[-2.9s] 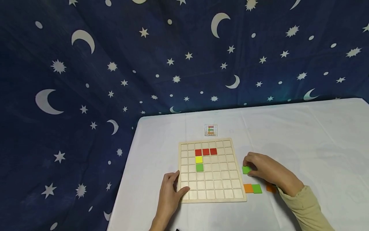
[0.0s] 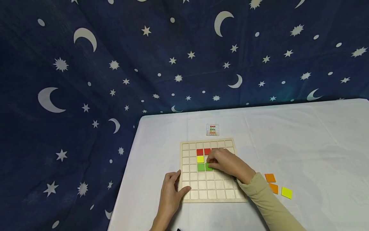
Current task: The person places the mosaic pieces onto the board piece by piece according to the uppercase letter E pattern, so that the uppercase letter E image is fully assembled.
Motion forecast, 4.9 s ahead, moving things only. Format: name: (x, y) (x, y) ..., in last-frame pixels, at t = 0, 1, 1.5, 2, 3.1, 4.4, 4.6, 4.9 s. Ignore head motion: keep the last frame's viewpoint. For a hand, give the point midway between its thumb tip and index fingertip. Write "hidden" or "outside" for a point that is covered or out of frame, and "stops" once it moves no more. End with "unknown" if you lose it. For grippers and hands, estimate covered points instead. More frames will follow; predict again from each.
green square tile: (259, 189) (259, 189) (259, 189) (259, 189) (258, 189) (235, 175) (228, 171) (222, 166)
right hand: (209, 167) (219, 167) (234, 171) (246, 180) (258, 192) (238, 177) (232, 173) (224, 168)

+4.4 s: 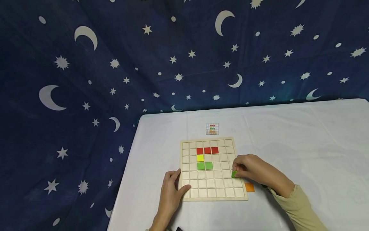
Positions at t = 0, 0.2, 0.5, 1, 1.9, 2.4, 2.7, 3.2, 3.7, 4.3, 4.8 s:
green square tile: (235, 174) (228, 170) (221, 165) (218, 165) stops
right hand: (238, 176) (232, 172) (224, 167) (219, 166) (217, 166) (219, 166) (224, 165) (236, 165) (249, 166) (266, 175) (277, 184)

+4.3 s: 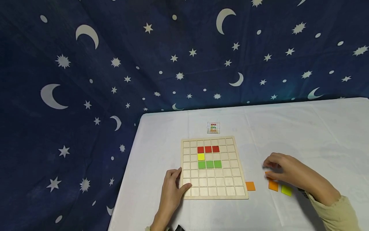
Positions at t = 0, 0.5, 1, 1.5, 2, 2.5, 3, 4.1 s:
yellow square tile: (287, 191) (287, 191) (287, 191) (286, 188) (285, 187) (272, 180) (254, 173) (218, 165)
right hand: (267, 174) (277, 183) (287, 193) (288, 191) (286, 191) (275, 183) (256, 175) (219, 167)

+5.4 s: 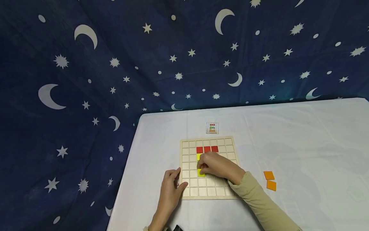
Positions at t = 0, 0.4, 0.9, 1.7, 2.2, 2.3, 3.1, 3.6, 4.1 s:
orange square tile: (249, 186) (249, 186) (249, 186) (249, 186) (249, 186) (249, 186) (248, 186) (244, 184) (227, 182)
right hand: (202, 174) (202, 174) (209, 172) (232, 173) (245, 183) (246, 186) (251, 189) (246, 186) (229, 182)

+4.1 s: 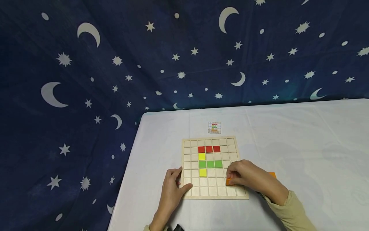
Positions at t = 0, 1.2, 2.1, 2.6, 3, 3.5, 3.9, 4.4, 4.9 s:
orange square tile: (229, 182) (203, 180) stops
right hand: (231, 183) (205, 182) (206, 181) (217, 177) (229, 176) (248, 176) (260, 176) (267, 177) (272, 179)

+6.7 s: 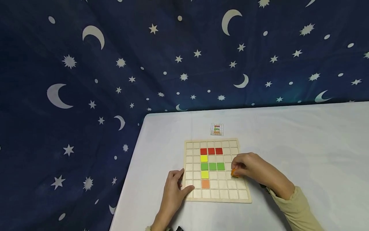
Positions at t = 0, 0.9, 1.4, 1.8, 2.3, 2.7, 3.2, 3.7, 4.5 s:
orange square tile: (234, 173) (216, 179) (214, 183) stops
right hand: (236, 175) (215, 180) (214, 182) (214, 182) (216, 183) (225, 182) (245, 183) (262, 189) (280, 194)

